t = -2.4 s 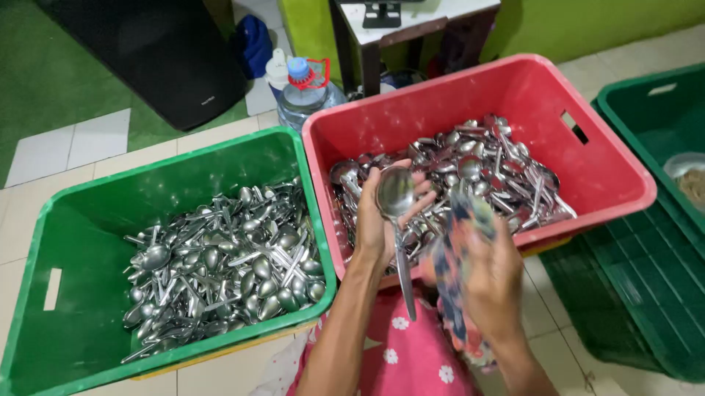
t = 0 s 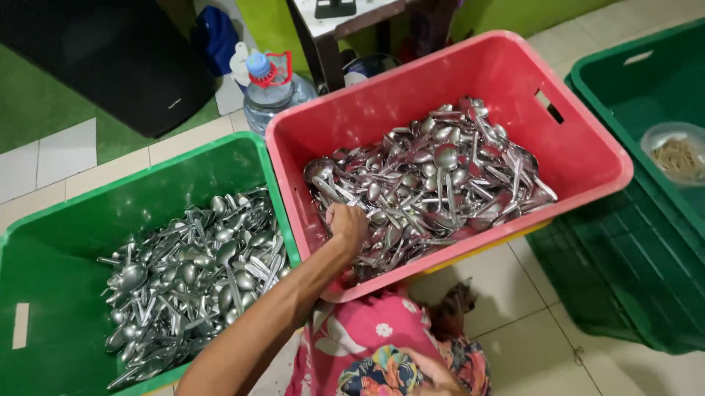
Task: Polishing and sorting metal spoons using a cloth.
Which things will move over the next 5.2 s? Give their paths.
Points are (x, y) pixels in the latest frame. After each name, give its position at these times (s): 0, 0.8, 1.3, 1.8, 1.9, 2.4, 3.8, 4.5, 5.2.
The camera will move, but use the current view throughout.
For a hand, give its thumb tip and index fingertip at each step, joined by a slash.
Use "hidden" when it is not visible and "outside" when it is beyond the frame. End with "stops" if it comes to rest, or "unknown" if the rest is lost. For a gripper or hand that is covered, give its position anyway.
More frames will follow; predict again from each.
floral cloth: (391, 374) (439, 341) (527, 331) (423, 250) (422, 249) (425, 248) (420, 247) (434, 278) (406, 256)
large metal serving spoon: hidden (393, 225) (376, 215) (368, 236) (370, 236) (376, 234) (413, 181) (406, 181) (390, 187)
left hand: (354, 232)/(346, 230) (367, 248)/(369, 250) (354, 244)/(356, 252) (358, 251)/(365, 266) (359, 252)/(366, 267) (362, 253)/(368, 264) (396, 231)/(402, 233) (417, 208)/(398, 194) (394, 150)/(412, 144)
right hand: (416, 392)/(400, 356) (460, 320)/(453, 293) (533, 289)/(557, 270) (384, 209)/(393, 194) (389, 204)/(396, 192) (395, 198)/(404, 186) (432, 173)/(416, 196) (419, 180)/(400, 203) (401, 185)/(388, 225)

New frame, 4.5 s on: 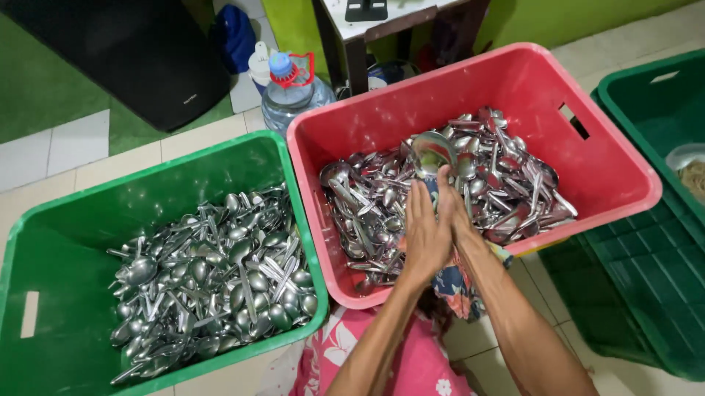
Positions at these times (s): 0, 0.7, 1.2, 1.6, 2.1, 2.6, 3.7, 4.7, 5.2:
floral cloth: (454, 270) (432, 244) (432, 254) (440, 245) (423, 249) (428, 244) (451, 243) (432, 207) (431, 219)
large metal serving spoon: (432, 171) (422, 176) (375, 173) (399, 160) (362, 171) (353, 154) (357, 171) (394, 186) (410, 222)
left hand: (445, 197)/(424, 184) (427, 137)/(443, 132) (368, 90)/(385, 119) (402, 113)/(407, 129) (351, 101)/(368, 122) (305, 100)/(348, 96) (337, 123)/(350, 141) (383, 188)/(395, 210) (384, 221)/(399, 235)
right hand: (443, 170)/(422, 194) (430, 173)/(413, 213) (397, 198)/(390, 213) (423, 172)/(406, 190) (385, 199)/(377, 197) (389, 195)/(383, 199) (378, 215)/(380, 203) (391, 192)/(387, 161) (429, 151)/(427, 165)

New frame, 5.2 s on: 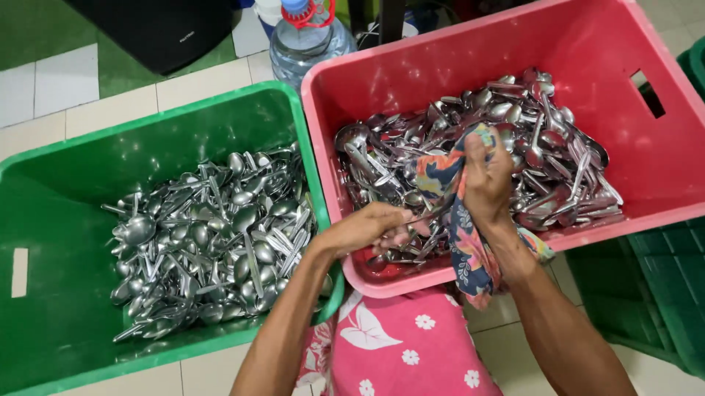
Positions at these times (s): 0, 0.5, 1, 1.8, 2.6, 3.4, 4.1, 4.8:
floral cloth: (465, 220) (449, 227) (475, 213) (449, 263) (475, 270) (501, 250) (489, 254) (481, 248)
large metal serving spoon: (432, 211) (409, 168) (417, 180) (417, 181) (317, 150) (232, 239) stops
left hand: (408, 215)/(422, 232) (405, 204)/(409, 205) (409, 209)/(416, 204) (404, 116)/(440, 122) (258, 82)/(302, 85) (377, 168)/(377, 162) (376, 186)/(374, 182) (421, 204)/(427, 217)
right hand: (474, 138)/(467, 153) (452, 166)/(443, 132) (504, 140)/(508, 129) (425, 172)/(412, 186) (408, 253)/(401, 225) (548, 195)/(548, 180) (529, 198)/(534, 187) (493, 177)/(515, 164)

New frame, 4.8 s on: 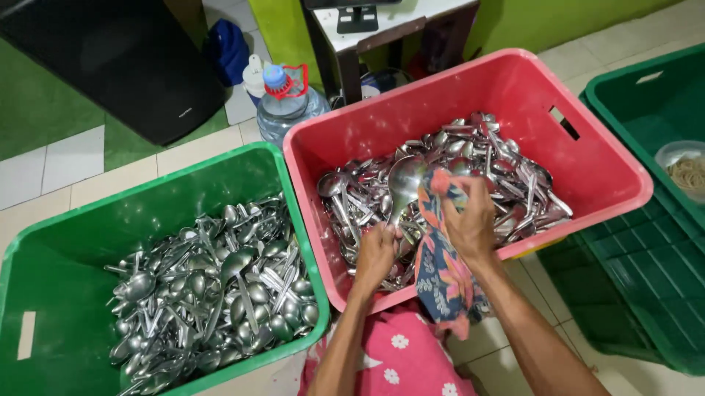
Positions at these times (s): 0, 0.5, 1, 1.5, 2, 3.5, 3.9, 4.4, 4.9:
floral cloth: (443, 255) (444, 259) (445, 254) (448, 256) (447, 251) (405, 268) (423, 242) (396, 246) (431, 273)
large metal serving spoon: (401, 198) (416, 212) (416, 207) (432, 204) (429, 185) (367, 188) (372, 200) (344, 187) (354, 182)
left hand: (390, 225)/(397, 237) (406, 240)/(410, 251) (400, 237)/(406, 250) (407, 237)/(416, 255) (422, 220)/(430, 237) (342, 123)/(379, 138) (345, 128)/(389, 145) (311, 122)/(333, 127) (302, 139)/(336, 127)
right hand: (442, 193)/(457, 180) (446, 184)/(445, 172) (454, 177)/(454, 164) (468, 169)/(448, 168) (462, 168)/(439, 177) (383, 224)/(377, 231) (403, 198)/(401, 171) (398, 264)/(385, 226) (415, 233)/(408, 228)

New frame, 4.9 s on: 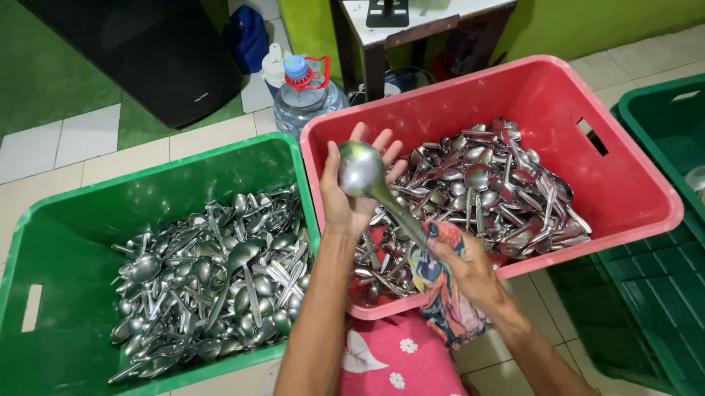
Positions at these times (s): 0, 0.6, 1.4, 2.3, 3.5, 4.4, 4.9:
floral cloth: (446, 288) (420, 245) (424, 267) (419, 274) (466, 292) (473, 279) (475, 279)
large metal serving spoon: (374, 187) (392, 191) (379, 172) (342, 185) (265, 221) stops
metal serving spoon: (477, 186) (477, 186) (477, 186) (477, 186) (477, 186) (447, 183) (433, 182)
left hand: (327, 140)/(361, 130) (359, 153)/(409, 134) (316, 137)/(364, 122) (294, 138)/(326, 124) (397, 186)/(389, 182) (489, 217)/(473, 210) (411, 215)/(414, 219)
right hand: (433, 245)/(426, 240) (389, 202)/(400, 156) (421, 228)/(414, 224) (418, 224)/(413, 208) (478, 237)/(483, 225) (480, 239)/(476, 220) (479, 217)/(479, 199)

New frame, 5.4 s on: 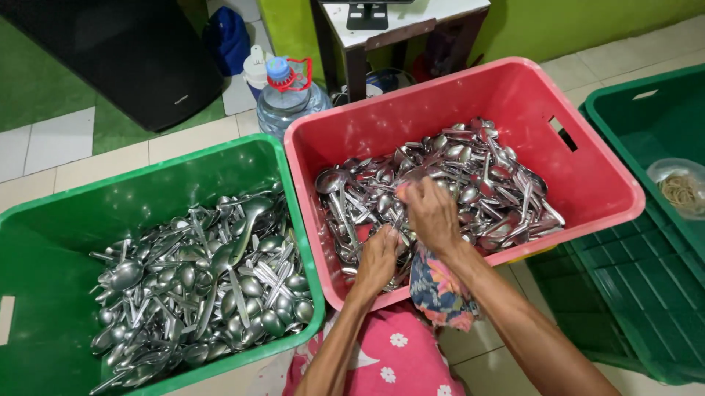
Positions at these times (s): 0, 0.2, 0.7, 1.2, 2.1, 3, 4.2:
floral cloth: (438, 277) (439, 265) (436, 262) (438, 259) (432, 259) (420, 268) (422, 290)
metal serving spoon: (407, 196) (412, 202) (404, 196) (392, 192) (402, 193) (390, 184) (384, 174)
left hand: (392, 229)/(396, 244) (395, 230)/(399, 247) (387, 225)/(399, 237) (373, 221)/(387, 230) (396, 226)/(394, 224) (380, 181)/(364, 158) (377, 143)/(389, 153)
right hand: (413, 194)/(413, 191) (432, 179)/(435, 175) (434, 178)/(439, 168) (437, 174)/(442, 165) (441, 184)/(434, 192) (398, 197)/(386, 206) (388, 208)/(392, 191)

